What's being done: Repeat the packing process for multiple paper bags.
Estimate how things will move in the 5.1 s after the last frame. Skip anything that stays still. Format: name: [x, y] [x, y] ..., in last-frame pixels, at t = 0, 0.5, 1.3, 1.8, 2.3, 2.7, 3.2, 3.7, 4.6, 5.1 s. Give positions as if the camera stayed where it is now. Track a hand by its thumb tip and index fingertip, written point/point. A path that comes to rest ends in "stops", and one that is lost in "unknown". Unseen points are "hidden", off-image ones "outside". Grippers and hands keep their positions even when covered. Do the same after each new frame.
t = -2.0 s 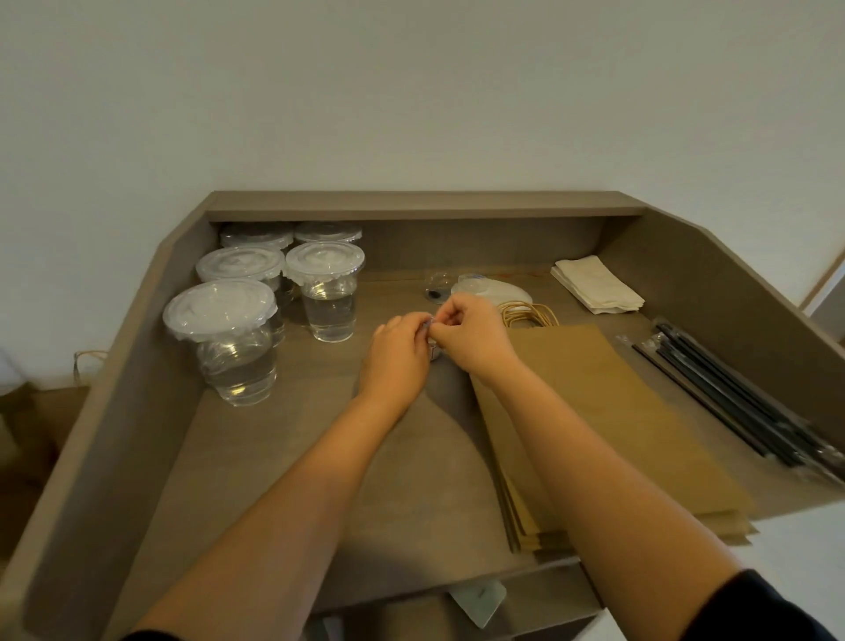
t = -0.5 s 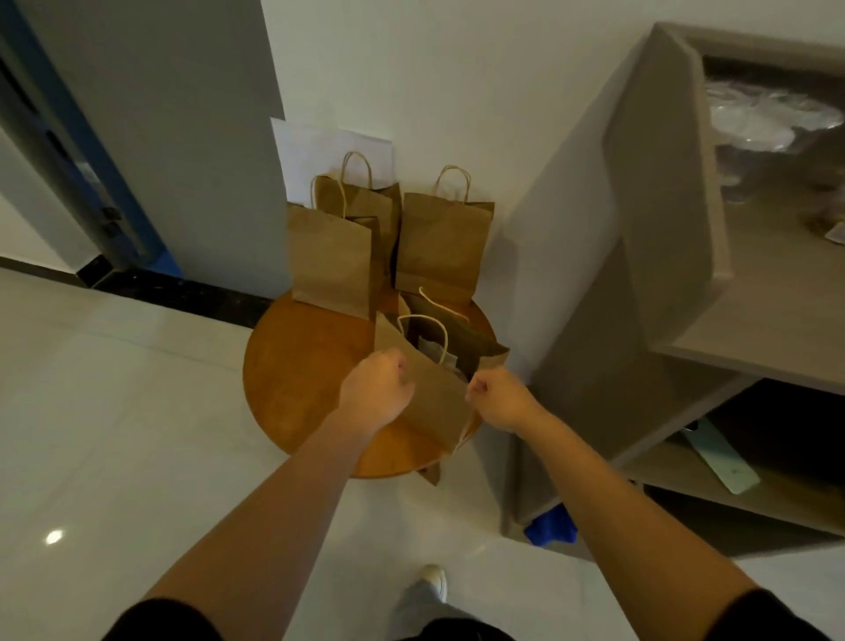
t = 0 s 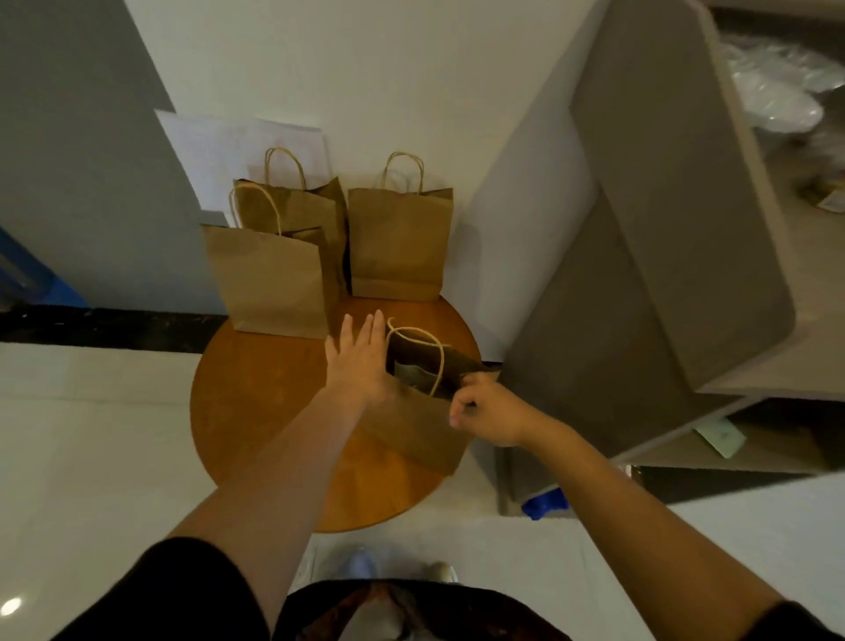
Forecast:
brown paper bag: [422, 407] [423, 411] [422, 413] [430, 416] [431, 418] [431, 419] [431, 419] [428, 419] [405, 307] [399, 301]
left hand: [396, 389]/[376, 307] [423, 368]/[418, 357] [427, 368]/[426, 369] [432, 371]/[423, 376] [434, 369]/[420, 374] [436, 364]/[421, 373] [435, 365]/[420, 372] [438, 364]/[420, 368] [379, 250]/[389, 254] [374, 238]/[381, 239]
right hand: [449, 418]/[448, 424] [456, 399]/[452, 404] [428, 379]/[426, 374] [451, 362]/[438, 360] [444, 363]/[433, 369] [450, 359]/[436, 364] [446, 364]/[435, 372] [451, 387]/[443, 382] [417, 249]/[419, 256] [416, 242]/[413, 247]

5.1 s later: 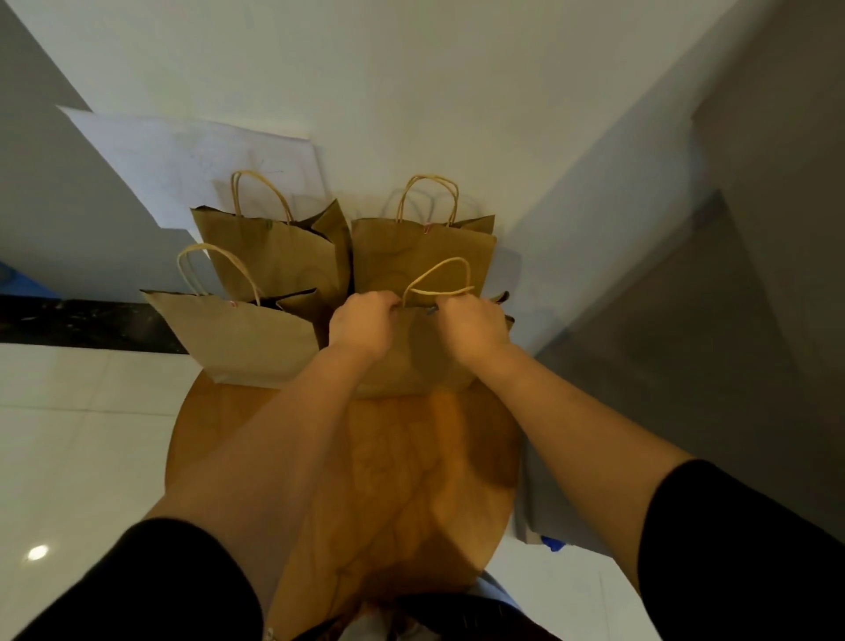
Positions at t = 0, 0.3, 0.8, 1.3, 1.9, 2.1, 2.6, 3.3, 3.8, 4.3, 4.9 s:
brown paper bag: hidden hidden outside outside outside outside outside outside outside [601, 617] [553, 571]
left hand: [390, 302]/[399, 297] [409, 332]/[410, 324] [642, 588]/[621, 633] outside outside outside outside outside outside outside outside
right hand: [448, 307]/[443, 311] [462, 348]/[459, 346] [690, 606]/[683, 613] outside outside outside outside outside outside outside outside

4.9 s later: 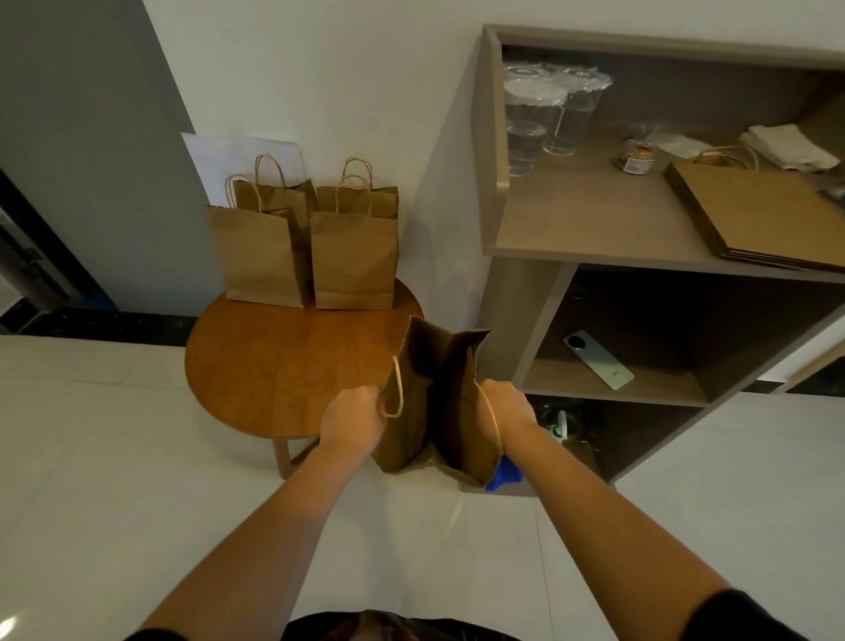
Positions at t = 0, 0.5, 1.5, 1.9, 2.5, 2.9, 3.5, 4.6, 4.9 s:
brown paper bag: [438, 403] [423, 396] [375, 357] stops
lidded plastic cup of water: [528, 124] [528, 124] [528, 124] [528, 124] [528, 124] [528, 124] [521, 124] [463, 176] [384, 220]
left hand: [380, 400]/[380, 406] [356, 379]/[352, 387] [328, 276]/[320, 296] [328, 279]/[318, 291] [423, 263]/[417, 276] [525, 129]/[516, 139] [516, 90]/[515, 49] [490, 209]/[465, 146] [388, 250]/[377, 213]
right hand: [478, 398]/[476, 412] [487, 395]/[484, 400] [382, 316]/[378, 331] [373, 305]/[374, 325] [448, 306]/[456, 317] [551, 178]/[556, 195] [502, 122]/[518, 78] [431, 150]/[445, 103] [353, 212]/[366, 167]

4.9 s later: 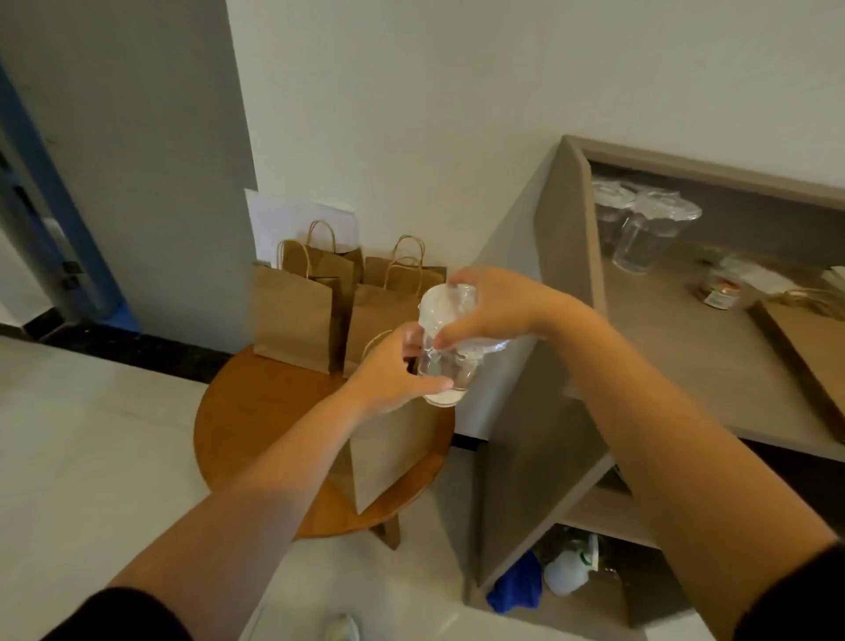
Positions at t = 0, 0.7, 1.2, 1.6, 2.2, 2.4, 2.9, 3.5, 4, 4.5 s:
brown paper bag: [389, 443] [399, 448] [403, 441] [405, 447] [397, 425] [386, 420] [394, 430] stops
lidded plastic cup of water: [456, 344] [396, 331] [392, 411] [391, 435] [392, 423] [397, 406] hidden hidden hidden hidden
left hand: [454, 377]/[447, 331] [397, 418]/[367, 372] [394, 437]/[369, 377] [383, 446]/[365, 383] [376, 399]/[375, 386] [391, 388]/[394, 386] [602, 468]/[599, 462] outside outside outside
right hand: [427, 339]/[441, 280] [384, 339]/[406, 292] [388, 436]/[394, 392] [395, 448]/[395, 405] [386, 409]/[393, 402] [400, 375]/[403, 372] [601, 479]/[596, 477] outside outside outside

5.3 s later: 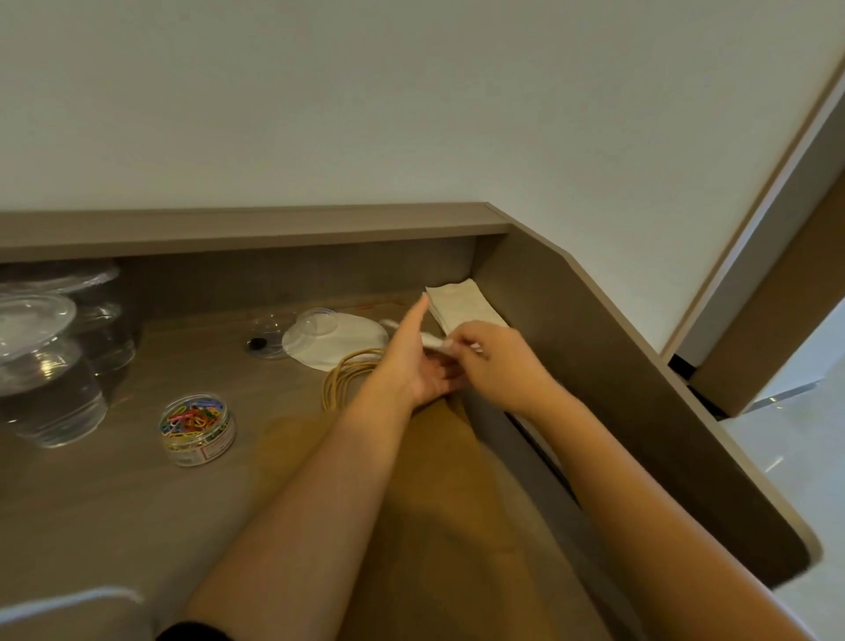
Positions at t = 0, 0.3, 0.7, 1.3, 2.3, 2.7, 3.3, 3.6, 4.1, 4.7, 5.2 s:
white paper napkin: [433, 341] [453, 369] [459, 374] [437, 417] hidden outside outside outside hidden hidden hidden
wrapped black straw: hidden hidden [556, 478] [428, 405] hidden outside outside outside hidden hidden hidden
left hand: [436, 301]/[463, 334] [446, 356]/[439, 343] [457, 357]/[449, 344] [438, 382]/[446, 357] unknown
right hand: [448, 340]/[437, 347] [495, 384]/[496, 387] [521, 430]/[533, 442] [412, 358]/[426, 359] unknown

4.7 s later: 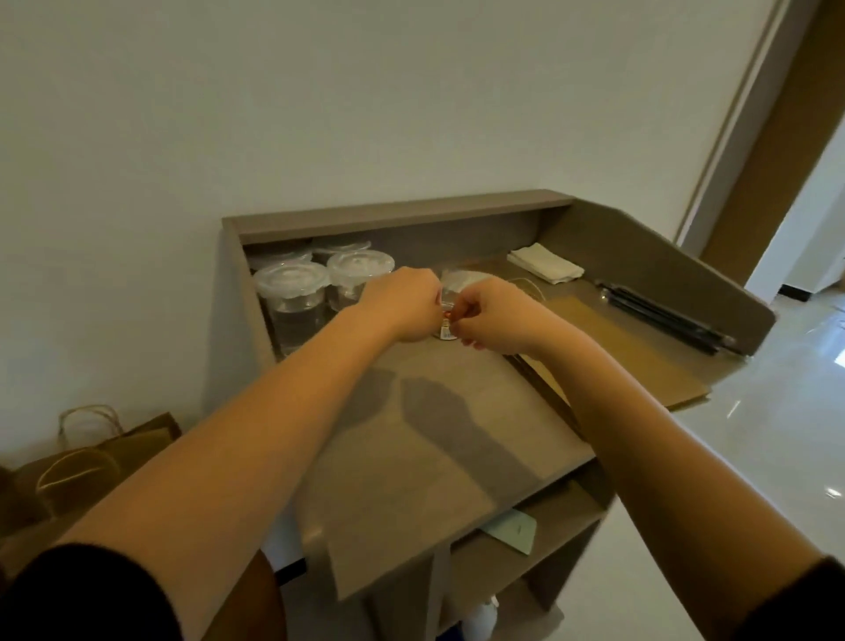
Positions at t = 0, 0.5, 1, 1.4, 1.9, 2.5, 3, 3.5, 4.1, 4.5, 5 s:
small paper clip: hidden hidden hidden [445, 307] [406, 306] outside outside outside outside outside outside
left hand: [432, 306]/[433, 315] [420, 322]/[417, 326] [413, 320]/[410, 324] [416, 321]/[415, 325] [405, 306]/[404, 317] outside outside outside outside outside outside
right hand: [450, 323]/[448, 328] [447, 307]/[450, 313] [446, 308]/[455, 319] [454, 299]/[449, 307] [409, 301]/[404, 291] outside outside outside outside outside outside

